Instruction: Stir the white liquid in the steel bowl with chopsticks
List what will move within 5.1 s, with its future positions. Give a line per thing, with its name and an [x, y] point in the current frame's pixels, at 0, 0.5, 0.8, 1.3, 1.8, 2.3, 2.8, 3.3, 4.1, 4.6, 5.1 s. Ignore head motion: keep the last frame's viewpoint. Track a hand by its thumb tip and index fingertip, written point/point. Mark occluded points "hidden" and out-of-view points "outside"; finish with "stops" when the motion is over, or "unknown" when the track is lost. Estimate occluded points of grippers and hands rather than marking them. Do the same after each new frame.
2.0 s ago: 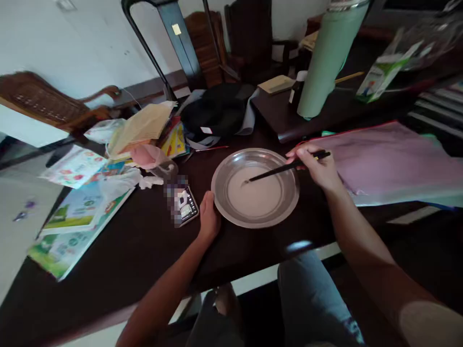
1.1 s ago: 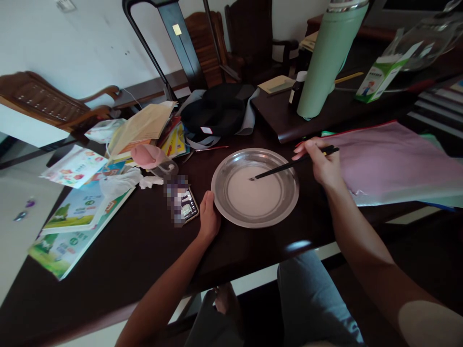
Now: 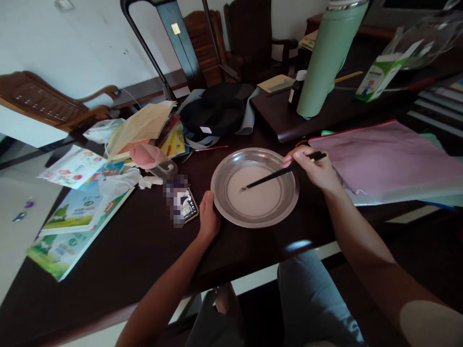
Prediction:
pair of black chopsticks: [285, 171] [290, 165] [287, 172] [289, 165] [298, 163] [302, 168] [287, 174] [285, 170] [286, 169] [292, 164] [300, 166]
right hand: [294, 152]/[286, 160] [300, 147]/[290, 155] [295, 152]/[285, 159] [299, 148]/[290, 155] [309, 141]/[297, 150] [310, 140]/[298, 151] [295, 151]/[287, 158] [293, 152]/[285, 158] [295, 150]/[286, 157] [302, 145]/[292, 153] [311, 139]/[298, 152]

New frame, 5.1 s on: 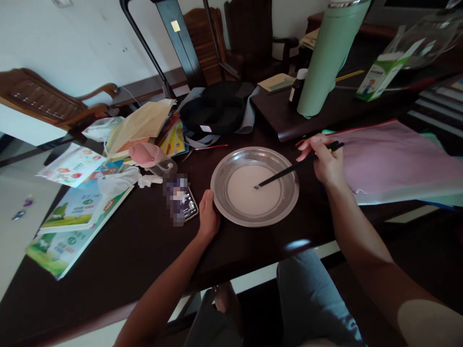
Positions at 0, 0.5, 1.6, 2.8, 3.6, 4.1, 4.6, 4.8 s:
pair of black chopsticks: [300, 165] [292, 172] [299, 165] [299, 165] [296, 163] [301, 165] [298, 170] [288, 165]
right hand: [311, 139]/[298, 151] [302, 145]/[291, 155] [310, 140]/[297, 151] [309, 140]/[296, 151] [306, 143]/[295, 151] [312, 138]/[299, 151] [307, 142]/[295, 153] [296, 149]/[288, 156]

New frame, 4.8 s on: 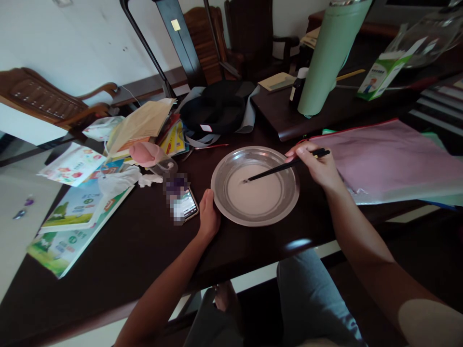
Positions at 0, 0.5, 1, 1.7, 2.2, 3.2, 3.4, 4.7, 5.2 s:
pair of black chopsticks: [288, 165] [295, 163] [301, 166] [289, 164] [298, 162] [297, 169] [285, 167] [288, 165] [295, 164]
right hand: [297, 149]/[288, 155] [304, 142]/[294, 152] [310, 140]/[298, 151] [298, 148]/[289, 157] [308, 141]/[296, 151] [305, 143]/[295, 153] [294, 152]/[286, 158] [297, 149]/[288, 156] [304, 144]/[293, 154]

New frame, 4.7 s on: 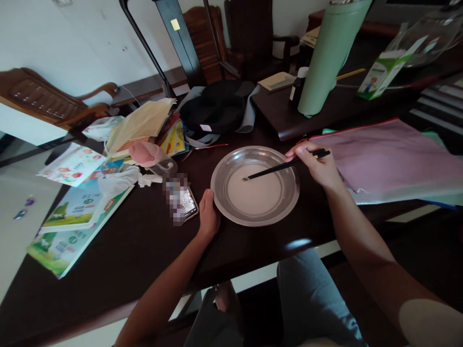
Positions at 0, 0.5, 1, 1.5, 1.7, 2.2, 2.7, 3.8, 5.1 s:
pair of black chopsticks: [288, 165] [295, 164] [300, 168] [295, 170] [290, 164] [297, 163] [299, 167] [291, 164] [289, 165]
right hand: [297, 149]/[288, 156] [304, 144]/[293, 154] [309, 140]/[296, 152] [304, 144]/[293, 154] [300, 147]/[290, 155] [307, 140]/[296, 151] [309, 140]/[297, 151] [300, 146]/[292, 154] [297, 147]/[289, 156]

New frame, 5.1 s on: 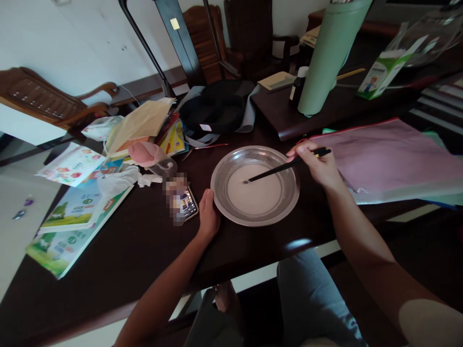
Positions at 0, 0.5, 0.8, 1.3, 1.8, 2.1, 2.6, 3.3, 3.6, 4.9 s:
pair of black chopsticks: [289, 165] [296, 164] [285, 169] [284, 167] [283, 164] [286, 169] [286, 169] [291, 159] [278, 168] [282, 166]
left hand: [212, 187]/[214, 201] [213, 187]/[215, 202] [211, 186]/[214, 201] [211, 186]/[214, 201] [212, 189]/[215, 201] [211, 188]/[214, 201] [209, 189]/[213, 202] [211, 187]/[215, 200] [211, 187]/[214, 202] [198, 187]/[215, 201]
right hand: [297, 147]/[289, 156] [305, 143]/[294, 152] [293, 153]/[284, 159] [293, 151]/[285, 158] [285, 150]/[280, 163] [285, 142]/[281, 158] [290, 145]/[290, 160] [297, 139]/[292, 156] [288, 149]/[284, 163] [291, 145]/[285, 161]

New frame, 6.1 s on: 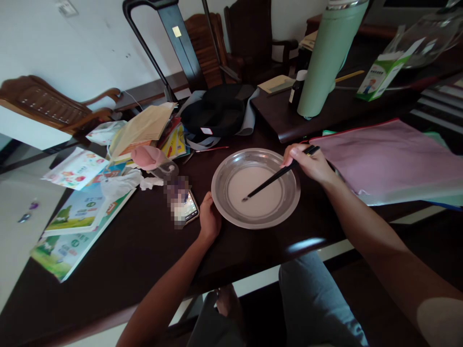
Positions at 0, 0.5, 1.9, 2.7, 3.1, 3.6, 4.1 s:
pair of black chopsticks: [283, 172] [280, 169] [291, 165] [289, 164] [290, 165] [291, 167] [283, 171]
left hand: [217, 196]/[217, 203] [208, 191]/[220, 197] [216, 196]/[222, 193] stops
right hand: [290, 149]/[286, 165] [289, 151]/[284, 165] [298, 142]/[291, 160] [295, 144]/[289, 161] [295, 144]/[289, 162] [297, 142]/[292, 161] [292, 148]/[287, 164]

